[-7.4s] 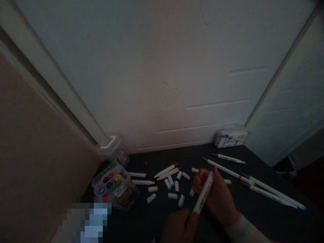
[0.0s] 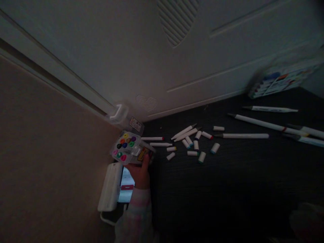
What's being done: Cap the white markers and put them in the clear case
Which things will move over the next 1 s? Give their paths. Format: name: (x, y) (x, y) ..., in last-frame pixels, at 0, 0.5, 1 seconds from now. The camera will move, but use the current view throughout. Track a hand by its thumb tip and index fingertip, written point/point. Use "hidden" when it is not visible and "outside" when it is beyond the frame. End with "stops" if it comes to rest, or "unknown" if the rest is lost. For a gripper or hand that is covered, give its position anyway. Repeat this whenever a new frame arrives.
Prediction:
left hand: (147, 154)/(127, 153) (148, 155)/(129, 152) (173, 177)/(169, 175)

